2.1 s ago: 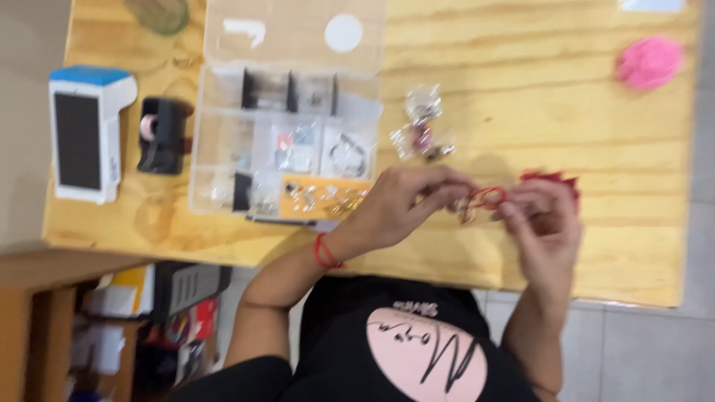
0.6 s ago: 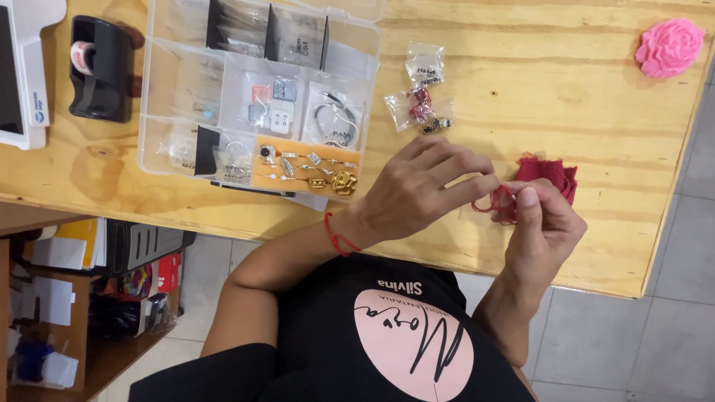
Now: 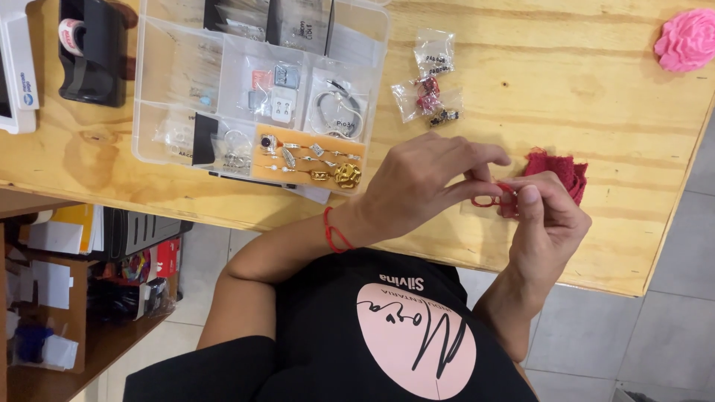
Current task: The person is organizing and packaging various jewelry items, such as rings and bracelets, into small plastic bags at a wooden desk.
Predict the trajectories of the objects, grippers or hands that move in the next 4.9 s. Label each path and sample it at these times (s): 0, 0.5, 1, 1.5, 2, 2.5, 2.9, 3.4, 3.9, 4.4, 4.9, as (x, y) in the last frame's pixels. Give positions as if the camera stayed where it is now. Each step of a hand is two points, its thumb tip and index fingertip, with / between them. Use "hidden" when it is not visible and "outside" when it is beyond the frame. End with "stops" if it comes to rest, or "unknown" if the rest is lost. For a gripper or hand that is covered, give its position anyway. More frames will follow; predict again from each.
red cord bracelet with silver beads: (497, 199) (495, 207) (513, 197) (515, 186) (521, 195) (516, 172) (445, 167) (493, 176) (497, 164) (497, 161) (536, 167)
clear bracelet bag with label: (511, 201) (506, 207) (516, 204) (522, 202) (516, 197) (521, 172) (490, 153) stops
left hand: (500, 185)/(504, 164) (496, 192)/(484, 188) (485, 206)/(497, 196) (488, 217)/(496, 177) (495, 188)/(494, 170) (482, 179)/(468, 162) (443, 157)/(439, 152) (470, 171)/(476, 177) (425, 114)/(491, 155) (434, 129)/(486, 143) (483, 196)/(494, 171)
right hand: (527, 183)/(506, 187) (526, 190)/(504, 191) (546, 176)/(522, 184) (548, 172)/(525, 175) (567, 194)/(542, 186) (554, 143)/(566, 150) (522, 136)/(535, 120) (525, 177)/(512, 181) (548, 177)/(534, 144) (560, 168)/(541, 147) (563, 171)/(557, 149)

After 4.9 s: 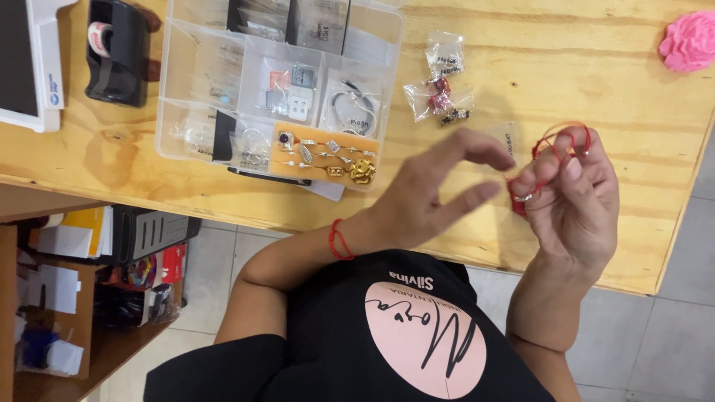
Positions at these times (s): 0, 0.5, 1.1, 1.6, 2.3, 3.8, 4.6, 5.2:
red cord bracelet with silver beads: (544, 162) (510, 161) (457, 186) (456, 172) hidden hidden hidden hidden
clear bracelet bag with label: (504, 141) (504, 141) (491, 145) (491, 142) (500, 130) (498, 140) (518, 179) (506, 191)
red cloth: (527, 195) (527, 195) (527, 195) (527, 195) (506, 187) (560, 180) stops
left hand: (495, 185)/(505, 162) (488, 175)/(484, 168) (461, 164)/(445, 162) (433, 142)/(440, 137) (480, 157)/(500, 147) (488, 178)/(491, 144) (510, 173)/(522, 167) (491, 186)/(493, 190)
right hand: (571, 165)/(565, 144) (563, 149)/(574, 140) (478, 173)/(502, 130) (475, 170)/(501, 131) (501, 172)/(513, 163) (502, 142)/(502, 143) (536, 165)/(519, 164) (524, 176)/(510, 183)

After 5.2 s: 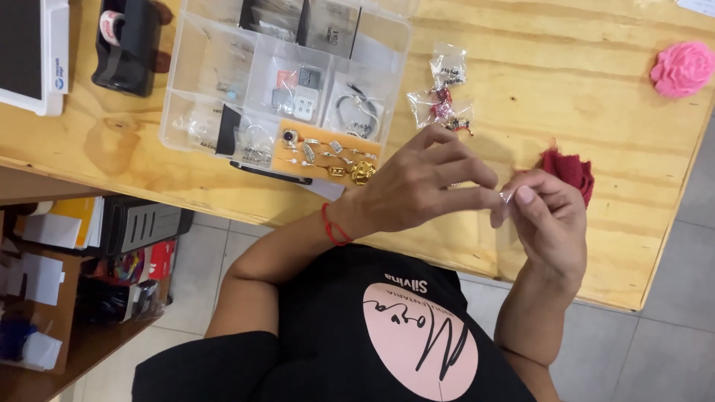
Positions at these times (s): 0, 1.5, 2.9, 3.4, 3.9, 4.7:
red cord bracelet with silver beads: hidden (444, 177) (455, 92) (481, 118) (515, 118) (530, 147)
clear bracelet bag with label: (504, 201) (462, 157) (450, 151) hidden hidden hidden
left hand: (491, 194)/(492, 198) (431, 144)/(452, 145) (473, 122)/(451, 114) (485, 127)/(486, 118) (487, 135)/(497, 140) (506, 140)/(505, 161)
right hand: (520, 188)/(506, 194) (469, 177)/(490, 164) (480, 88)/(483, 101) (471, 180)/(539, 73) (475, 150)/(480, 157) (518, 125)/(544, 131)

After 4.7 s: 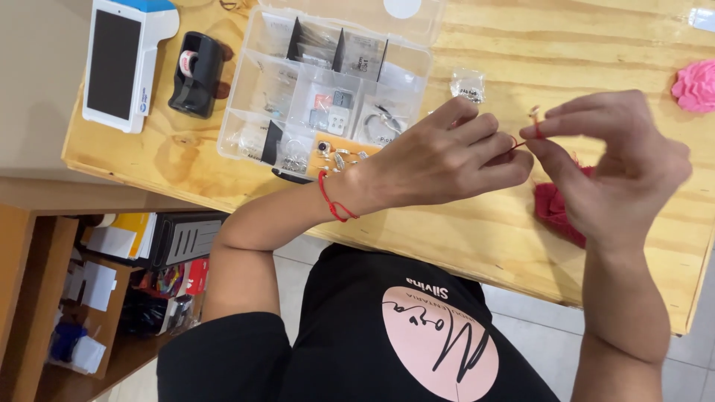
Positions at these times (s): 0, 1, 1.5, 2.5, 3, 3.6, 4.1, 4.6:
red cord bracelet with silver beads: (528, 134) hidden hidden (507, 187) (421, 165) (388, 135) (386, 129) (386, 129)
clear bracelet bag with label: hidden hidden hidden (504, 188) (415, 162) (389, 128) (387, 123) (387, 123)
left hand: (509, 132)/(510, 151) (510, 136)/(527, 151) (504, 154)/(539, 167) (483, 180)/(462, 153) (401, 170)/(406, 162) (330, 112)/(323, 99) (339, 140)/(335, 129) (373, 168)/(369, 159)
right hand: (524, 125)/(547, 128) (507, 148)/(498, 120) (546, 166)/(489, 179) (539, 172)/(564, 151) (450, 188)/(449, 188) (406, 130)/(414, 120) (530, 106)/(532, 92) (461, 126)/(457, 107)

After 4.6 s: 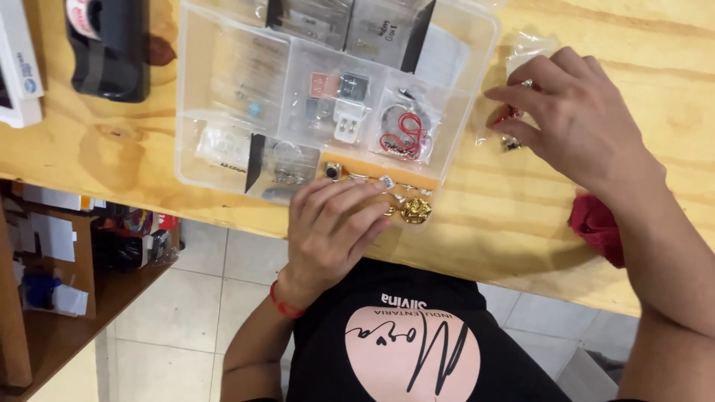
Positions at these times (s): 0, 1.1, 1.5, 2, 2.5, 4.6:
bag with red beaded jewelry: (505, 115) (419, 120) (415, 130) (422, 117) stops
labeled bag with small dark jewelry: (530, 54) (530, 54) (531, 82) (531, 130) (430, 132) hidden
bag with black and gold jewelry: (512, 142) (512, 142) (512, 142) (522, 145) (425, 142) (402, 149)
left hand: (390, 216)/(385, 204) (469, 222)/(423, 147) (450, 237)/(411, 165) (398, 265)/(385, 208) (410, 260)/(394, 215) (348, 196)/(293, 165)
right hand: (494, 125)/(493, 97) (558, 56)/(567, 40) (536, 94)/(548, 53) (551, 146)/(538, 109) (439, 153)/(444, 107) unknown

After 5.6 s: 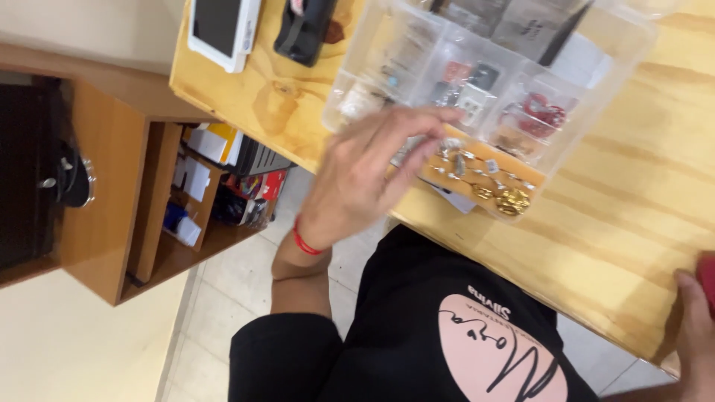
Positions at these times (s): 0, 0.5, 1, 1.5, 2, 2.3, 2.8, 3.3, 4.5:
red cloth: (706, 279) outside outside outside stops
small clear earring bag: hidden (690, 251) (704, 247) (655, 280) (650, 284) (652, 274) (664, 251) (652, 251) (667, 196)
silver hoop earrings: hidden hidden (712, 251) (662, 286) (652, 288) (655, 277) (657, 266) (659, 255) (608, 205)
left hand: (441, 151)/(452, 146) (667, 260)/(714, 243) (701, 276)/outside (659, 283)/(683, 266) (638, 267)/(675, 273) (656, 279)/(668, 259) (650, 272)/(662, 258) (621, 228)/(618, 222) (610, 185)/(610, 188)
right hand: (713, 270)/(690, 272) (647, 275)/(665, 272) (639, 287)/(659, 276) (698, 291)/(690, 282) (685, 281)/(658, 278) (672, 273)/(654, 271) (656, 261)/(659, 271) (714, 248)/(708, 251) (668, 187)/(679, 201)

